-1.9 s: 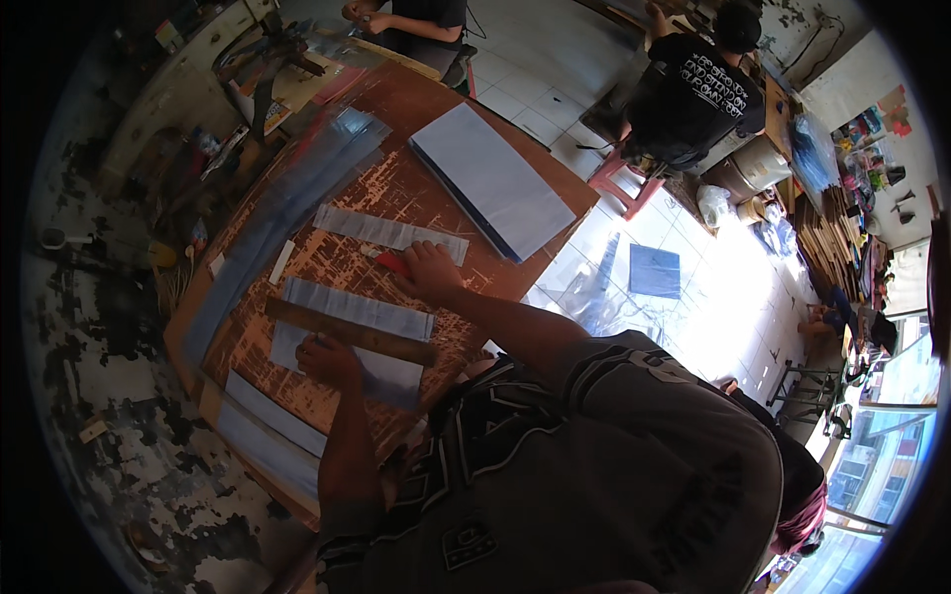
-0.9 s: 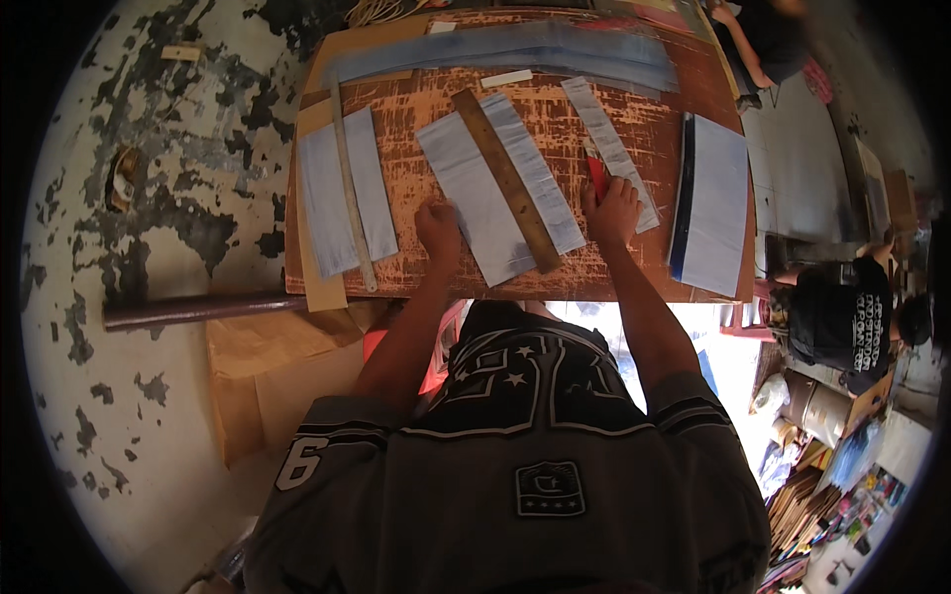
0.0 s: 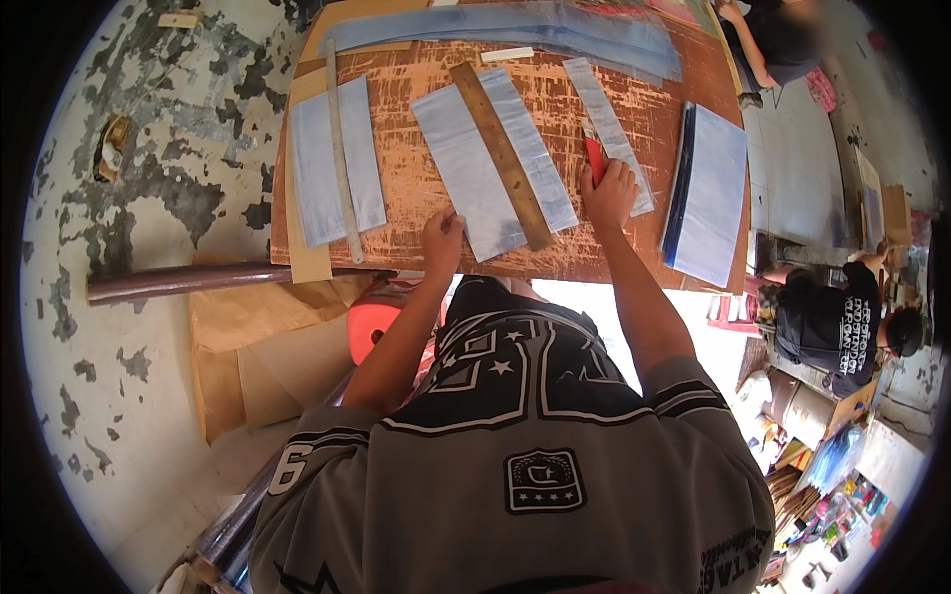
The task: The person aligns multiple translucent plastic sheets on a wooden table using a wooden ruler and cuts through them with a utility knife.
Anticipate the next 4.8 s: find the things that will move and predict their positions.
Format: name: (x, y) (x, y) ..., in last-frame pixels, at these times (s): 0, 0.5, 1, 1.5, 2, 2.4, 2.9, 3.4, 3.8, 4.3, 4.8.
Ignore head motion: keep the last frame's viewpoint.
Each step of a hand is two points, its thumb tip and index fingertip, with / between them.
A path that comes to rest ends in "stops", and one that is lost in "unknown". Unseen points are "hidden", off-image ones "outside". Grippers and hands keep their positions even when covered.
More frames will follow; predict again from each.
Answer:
stack of translucent plastic sheets: (484, 166) (486, 166) (486, 167) (484, 162) (485, 165) (484, 165) (481, 164) (484, 164) (486, 162) (502, 157) (515, 157)
left hand: (460, 217)/(455, 208) (475, 246)/(472, 254) (480, 255)/(473, 265) (482, 257)/(471, 267) (479, 258)/(469, 267) (478, 259)/(468, 268) (473, 258)/(459, 267) (474, 256)/(462, 267) (465, 252)/(459, 265) (509, 221)/(510, 222) (531, 221)/(524, 225)
right hand: (589, 168)/(608, 167) (591, 168)/(609, 167) (590, 169)/(609, 167) (589, 169)/(607, 169) (589, 169)/(607, 167) (589, 171)/(607, 165) (562, 250)/(571, 233) (551, 247)/(559, 238) (553, 242)/(559, 236) (542, 230)/(543, 221) (538, 241)/(541, 233)

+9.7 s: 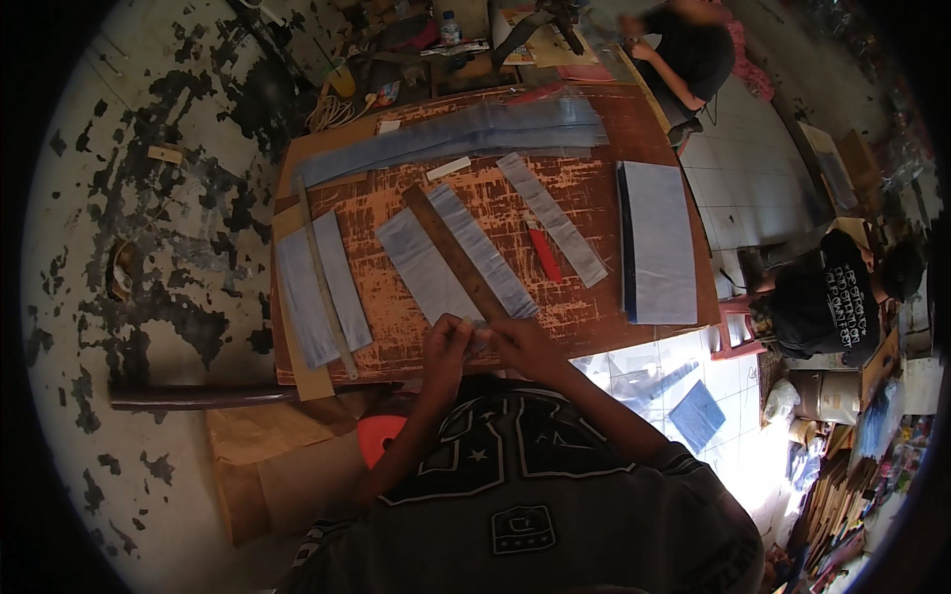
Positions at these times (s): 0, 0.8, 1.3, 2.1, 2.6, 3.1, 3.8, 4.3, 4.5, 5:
left hand: (466, 322)/(470, 334) (469, 325)/(472, 338) (462, 328)/(467, 341) (459, 325)/(467, 340) (422, 321)/(428, 336) (409, 320)/(413, 335) (454, 330)/(460, 339) (460, 334)/(461, 341) (459, 332)/(461, 339) (474, 324)/(475, 334)
right hand: (484, 337)/(488, 343) (480, 335)/(483, 351) (479, 338)/(489, 351) (487, 340)/(492, 346) (474, 359)/(485, 362) (477, 339)/(486, 344) (471, 344)/(474, 348) (471, 354)/(481, 355) (471, 353)/(482, 357) (488, 337)/(495, 329)

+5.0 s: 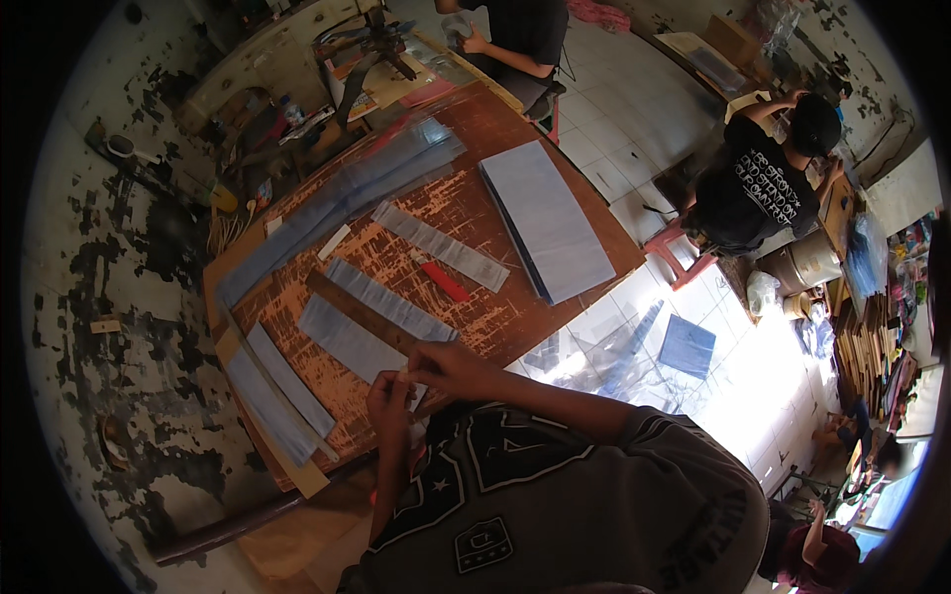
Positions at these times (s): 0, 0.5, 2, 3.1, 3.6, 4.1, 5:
stack of translucent plastic sheets: (370, 330) (369, 330) (367, 332) (372, 332) (369, 335) (363, 332) (350, 328)
left hand: (402, 372)/(409, 380) (411, 370)/(418, 381) (398, 380)/(399, 384) (408, 381)/(404, 382) (410, 387)/(408, 379) (401, 372)/(430, 369) (395, 377)/(399, 368)
right hand: (412, 380)/(419, 369) (417, 369)/(421, 363) (395, 368)/(399, 363) (406, 373)/(410, 369) (593, 183)/(604, 157) (437, 345)/(428, 322) (403, 368)/(405, 359)

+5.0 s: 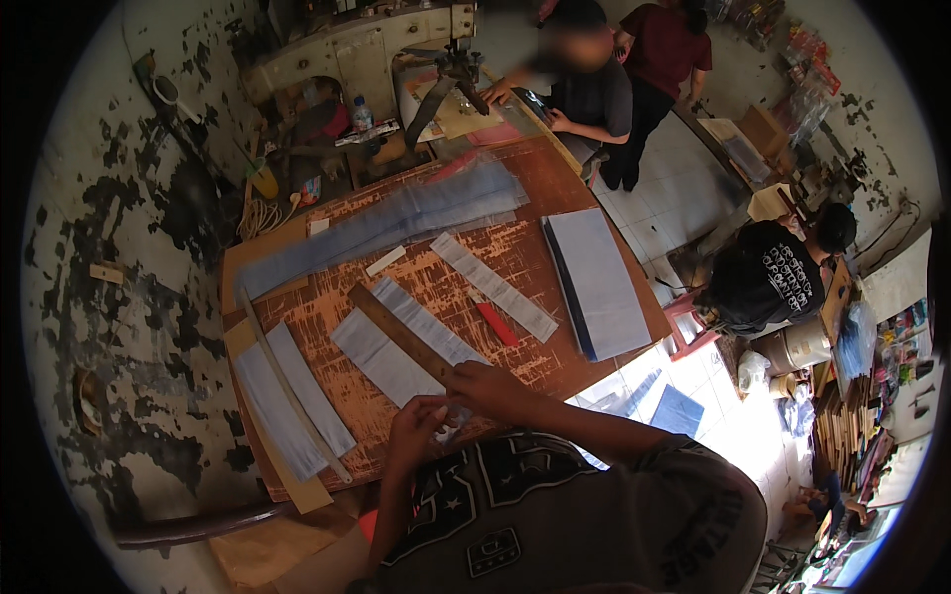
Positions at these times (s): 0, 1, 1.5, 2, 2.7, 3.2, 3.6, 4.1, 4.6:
left hand: (441, 410)/(444, 401) (450, 394)/(452, 401) (451, 409)/(454, 417) (456, 409)/(458, 417) (446, 411)/(453, 422) (470, 416)/(475, 424) (449, 411)/(454, 420) (449, 409)/(447, 417) (458, 407)/(464, 416)
right hand: (455, 402)/(456, 394) (472, 394)/(477, 387) (458, 398)/(466, 392) (465, 420)/(466, 411) (464, 424)/(469, 418) (478, 407)/(484, 401) (470, 421)/(475, 414) (471, 423)/(477, 417) (466, 398)/(471, 394)

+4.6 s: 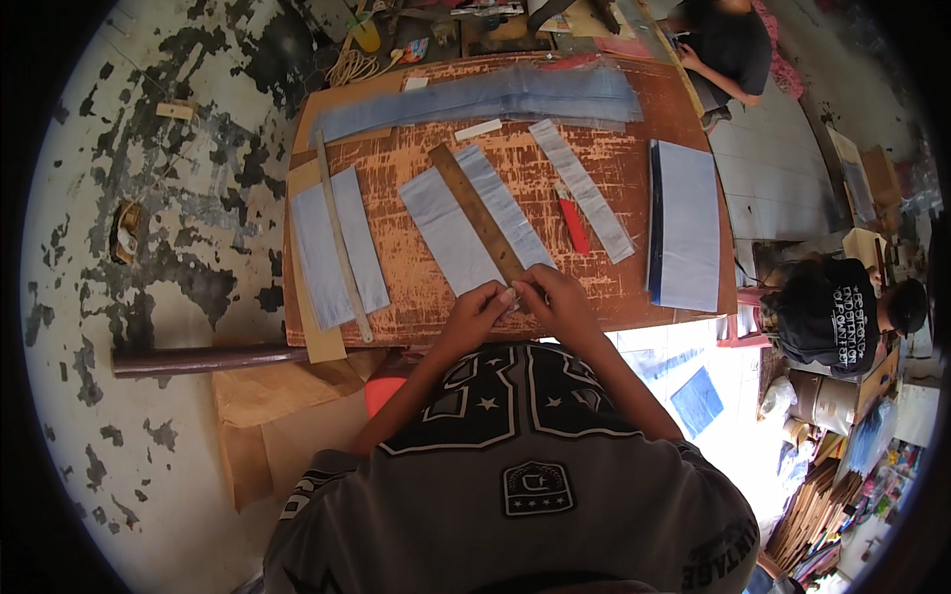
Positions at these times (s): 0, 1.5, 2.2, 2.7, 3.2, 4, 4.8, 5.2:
left hand: (508, 295)/(510, 307) (507, 303)/(510, 316) (497, 283)/(510, 292) (514, 290)/(518, 305) (520, 301)/(512, 319) (514, 303)/(500, 318) (477, 205)/(439, 170) (481, 214)/(446, 177)
right hand: (520, 288)/(527, 286) (524, 290)/(528, 286) (518, 300)/(521, 293) (540, 280)/(544, 281) (550, 282)/(557, 285) (545, 286)/(554, 289) (534, 299)/(548, 301) (536, 301)/(548, 303)

